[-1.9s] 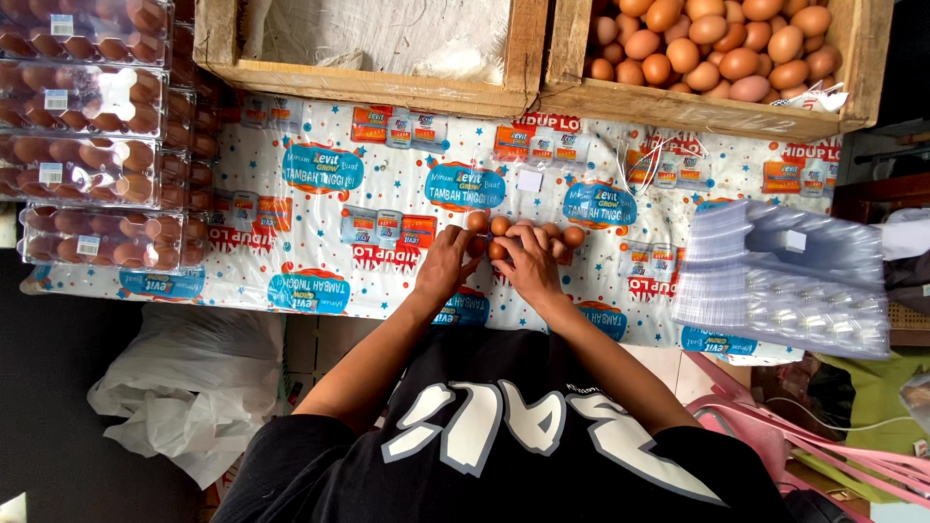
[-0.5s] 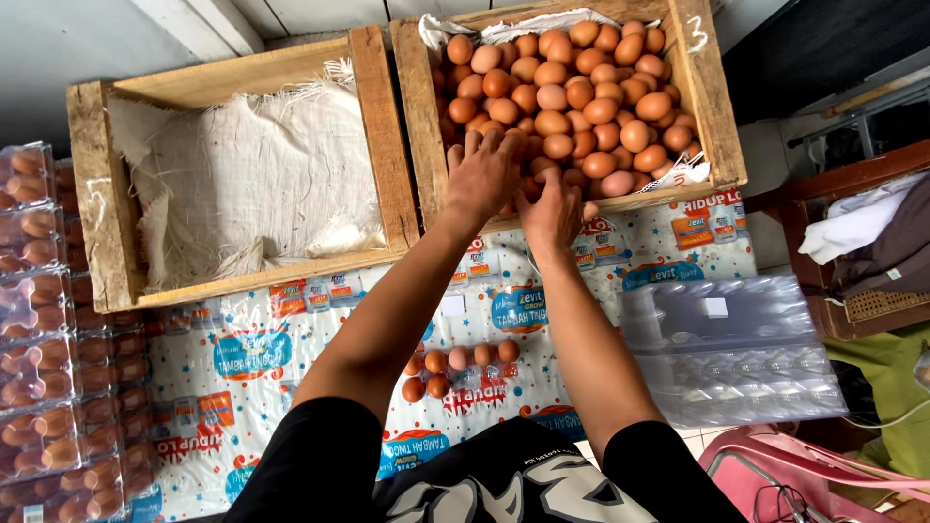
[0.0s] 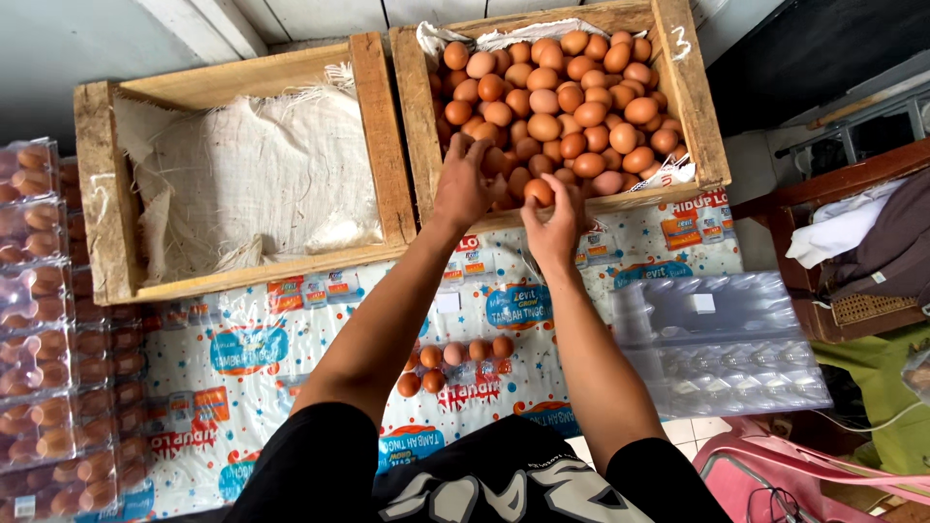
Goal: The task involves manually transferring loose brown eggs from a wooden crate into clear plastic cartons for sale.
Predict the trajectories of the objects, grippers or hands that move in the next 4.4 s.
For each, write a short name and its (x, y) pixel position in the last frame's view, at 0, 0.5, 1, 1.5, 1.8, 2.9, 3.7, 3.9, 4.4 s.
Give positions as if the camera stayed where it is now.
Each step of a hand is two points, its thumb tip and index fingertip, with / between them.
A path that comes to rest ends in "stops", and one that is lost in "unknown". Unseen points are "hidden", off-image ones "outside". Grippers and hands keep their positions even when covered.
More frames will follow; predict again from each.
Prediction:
brown egg: (488, 160) (425, 377) (448, 380) (455, 376) stops
brown egg: (539, 192) (484, 355) (489, 380) (482, 373) stops
brown egg: hidden hidden hidden hidden hidden (586, 164) (525, 359) (518, 367) (503, 371)
brown egg: hidden hidden hidden hidden hidden hidden (490, 182) (472, 280) (414, 363)
left hand: (496, 173)/(491, 142) (430, 398)/(419, 364) (462, 392)/(458, 373) (459, 396)/(446, 364) (460, 396)/(447, 367) (477, 237)/(492, 226) (492, 203)/(489, 172) (481, 296)/(475, 265) (424, 382)/(406, 354)
right hand: (531, 198)/(543, 174) (478, 369)/(487, 336) (484, 391)/(492, 368) (480, 382)/(483, 368) (480, 383)/(483, 370) (572, 174)/(588, 151) (518, 369)/(526, 347) (512, 374)/(520, 351) (494, 384)/(505, 364)

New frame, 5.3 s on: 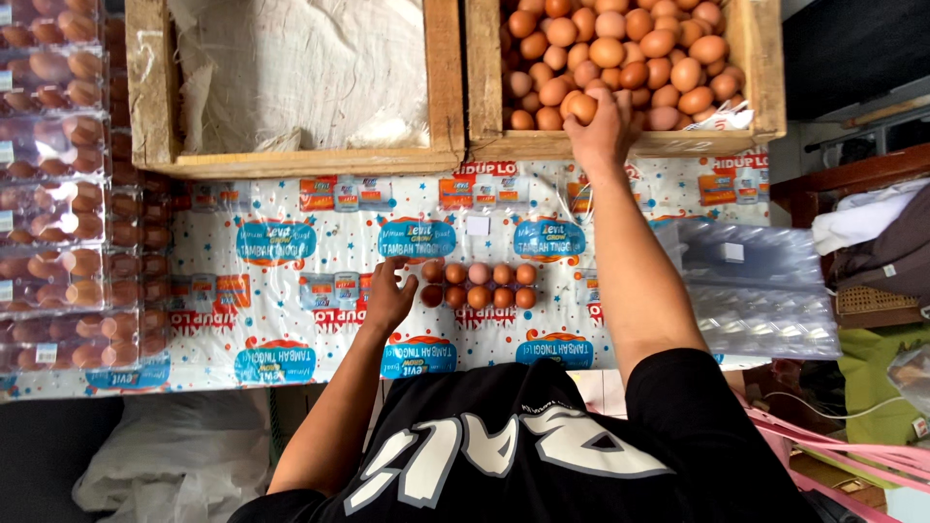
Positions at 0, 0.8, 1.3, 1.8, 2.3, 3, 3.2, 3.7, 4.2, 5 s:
clear plastic egg carton: (478, 282) (479, 283) (482, 284) (481, 286) (481, 286) (481, 283) (479, 281) (399, 304) (318, 295) (246, 204)
brown egg: (583, 109) (551, 120) (551, 120) (551, 120) (551, 120) hidden hidden hidden hidden hidden
left hand: (414, 276)/(407, 260) (412, 252)/(420, 240) (426, 287)/(419, 264) (425, 284)/(419, 270) (445, 306)/(422, 296) (471, 300)/(420, 292) (472, 301)/(421, 291) (376, 331)/(333, 329) (282, 320)/(283, 325) (217, 229)/(219, 232)
right hand: (569, 116)/(586, 96) (553, 216)/(551, 213) (534, 284)/(543, 269) (534, 284)/(541, 273) (514, 306)/(534, 293) (489, 301)/(534, 291) (487, 299)/(531, 290) (437, 327)/(452, 322) (350, 313)/(371, 312) (266, 218)/(286, 227)

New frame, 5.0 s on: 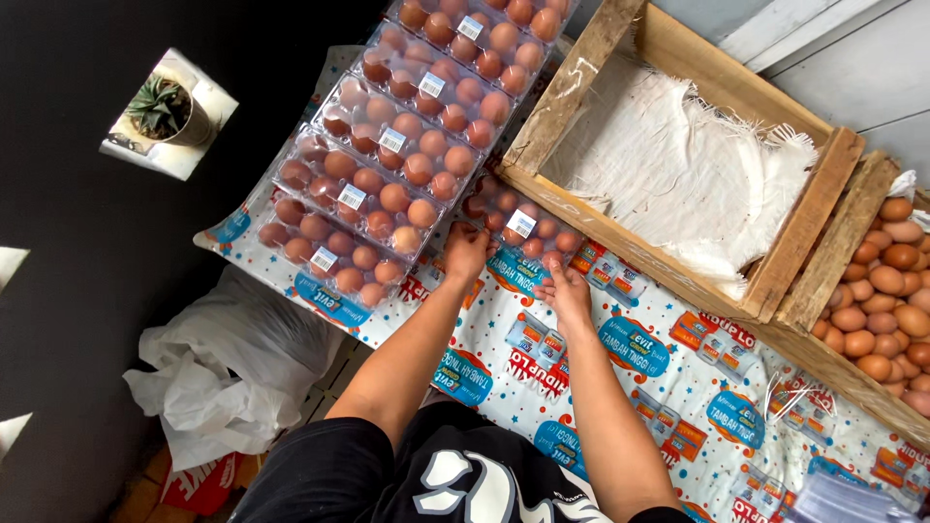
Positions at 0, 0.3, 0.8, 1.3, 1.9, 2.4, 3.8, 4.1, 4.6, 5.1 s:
clear plastic egg carton: hidden hidden hidden hidden outside outside (649, 402) (663, 405) stops
left hand: (490, 229)/(482, 228) (491, 229)/(482, 229) (492, 242)/(471, 231) (671, 449)/(682, 450) outside outside (611, 388)/(607, 371) (628, 395)/(636, 369) (742, 403)/(765, 397) (878, 328)/(889, 309)
right hand: (555, 258)/(552, 269) (558, 256)/(555, 265) (565, 271)/(568, 272) (738, 483)/(741, 468) outside outside (692, 457)/(708, 435) (706, 457)/(719, 437) (828, 443)/(833, 433) (901, 361)/(929, 368)

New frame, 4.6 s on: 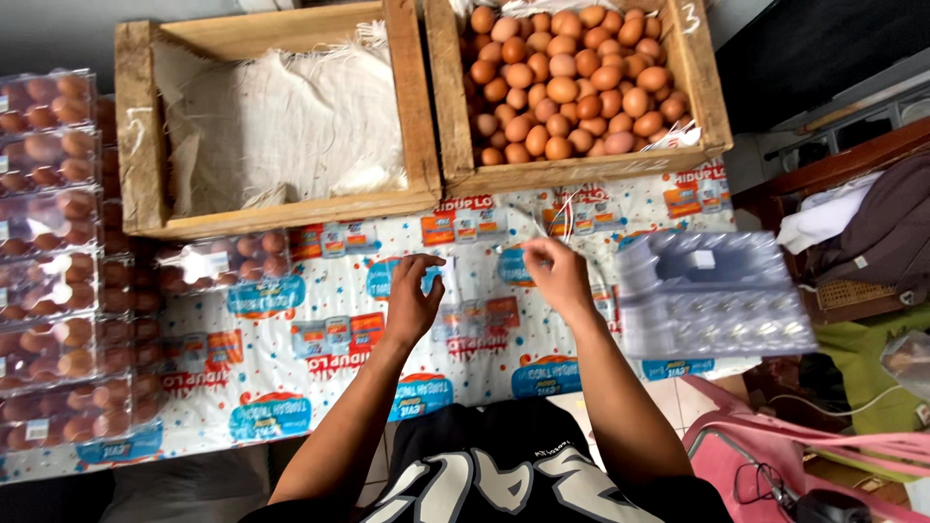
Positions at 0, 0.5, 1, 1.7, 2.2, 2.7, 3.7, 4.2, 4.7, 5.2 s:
brown egg: hidden (557, 146) (583, 157) (436, 317) stops
brown egg: hidden hidden (492, 119) (403, 320) (403, 322) hidden hidden hidden hidden hidden
brown egg: hidden hidden hidden hidden hidden hidden (558, 133) (513, 284) (477, 309) (475, 310)
brown egg: hidden hidden hidden hidden hidden hidden hidden (455, 277) (456, 314) (454, 313)
left hand: (437, 282)/(443, 265) (498, 142)/(494, 121) (506, 129)/(492, 102) (408, 337)/(404, 312) (405, 338)/(405, 317) (410, 323)/(418, 298) (527, 138)/(520, 121) (462, 285)/(451, 253) (453, 326)/(453, 306) (451, 329)/(450, 308)
right hand: (523, 257)/(521, 247) (545, 148)/(568, 136) (586, 158)/(589, 133) (433, 332)/(429, 308) (426, 331)/(422, 308) (467, 260)/(467, 244) (549, 143)/(568, 110) (509, 293)/(514, 264) (476, 321)/(474, 301) (475, 324)/(473, 300)

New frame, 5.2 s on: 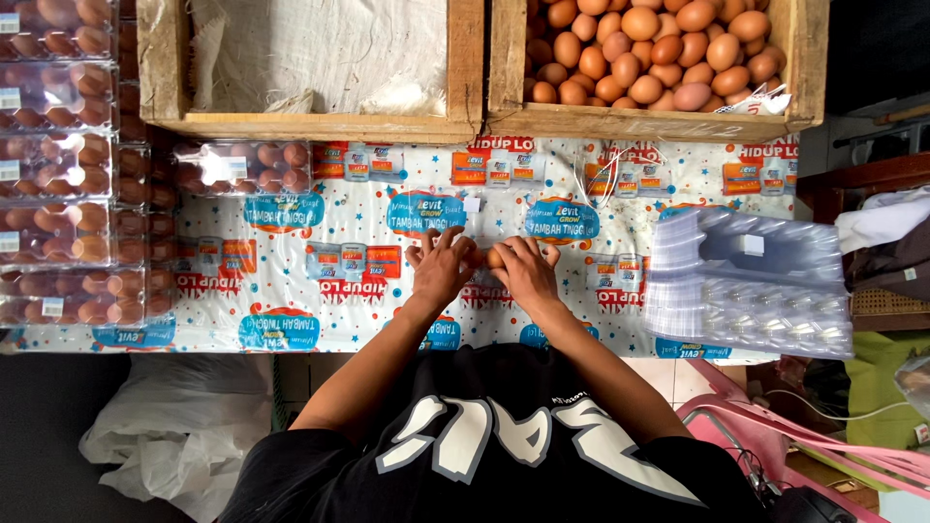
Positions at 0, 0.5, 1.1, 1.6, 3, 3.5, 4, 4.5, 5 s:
brown egg: hidden hidden hidden (660, 115) (521, 258) stops
brown egg: hidden hidden hidden (575, 71) (420, 281) stops
pinkish brown egg: (692, 96) (692, 96) (692, 96) (692, 96) (692, 96) (692, 96) (692, 95) (688, 106) (588, 223)
left hand: (468, 273)/(471, 251) (520, 195)/(534, 185) (619, 86)/(645, 57) (590, 77)/(583, 49) (425, 294)/(416, 274) (419, 298)/(414, 266) (508, 177)/(511, 173) (672, 63)/(685, 31) (617, 108)/(615, 65)
right hand: (494, 272)/(496, 247) (622, 125)/(632, 113) (636, 94)/(664, 79) (659, 108)/(670, 85) (512, 280)/(516, 248) (523, 267)/(523, 240) (676, 96)/(715, 82) (676, 99)/(725, 75) (579, 222)/(605, 200)

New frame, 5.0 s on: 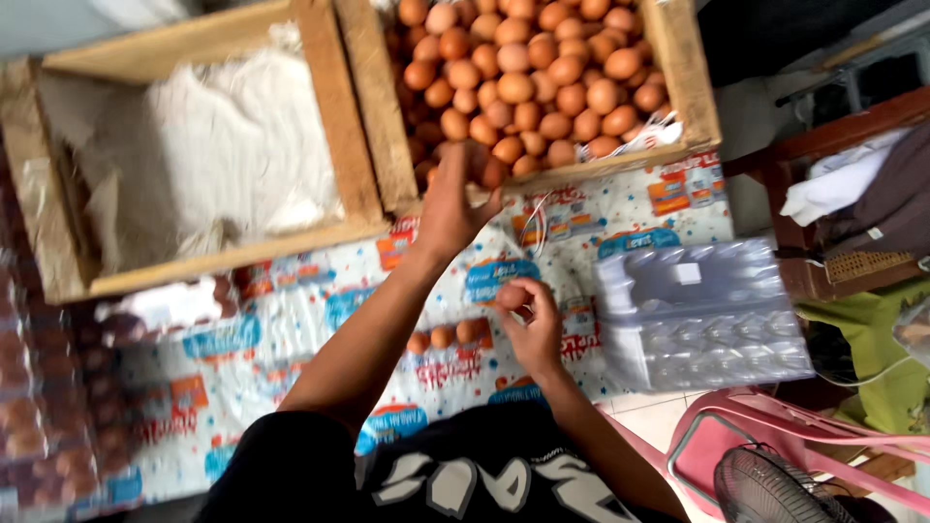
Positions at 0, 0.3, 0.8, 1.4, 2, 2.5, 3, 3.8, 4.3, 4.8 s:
pinkish brown egg: (511, 298) (484, 315) (421, 376) (417, 370) (420, 367) (420, 367) (420, 367) (420, 367) hidden hidden
brown egg: (491, 173) (374, 356) (393, 375) (389, 378) (393, 374) (396, 370) (396, 370) (396, 370) hidden hidden
brown egg: hidden hidden hidden hidden hidden hidden hidden (538, 183) (471, 360) (465, 363)
brown egg: hidden hidden hidden hidden hidden hidden hidden (417, 238) (427, 378) (442, 366)
left hand: (498, 194)/(481, 158) (384, 370)/(370, 346) (395, 387)/(391, 377) (389, 391)/(382, 378) (384, 363)/(386, 347) (429, 204)/(438, 186) (509, 127)/(494, 91) (431, 250)/(411, 220) (438, 392)/(434, 363) (445, 377)/(440, 353)
right hand: (499, 305)/(517, 279) (474, 328)/(478, 304) (412, 395)/(407, 371) (410, 386)/(412, 368) (496, 289)/(495, 278) (543, 141)/(556, 123) (552, 135)/(555, 106) (530, 191)/(551, 166) (466, 371)/(472, 347) (461, 373)/(469, 353)

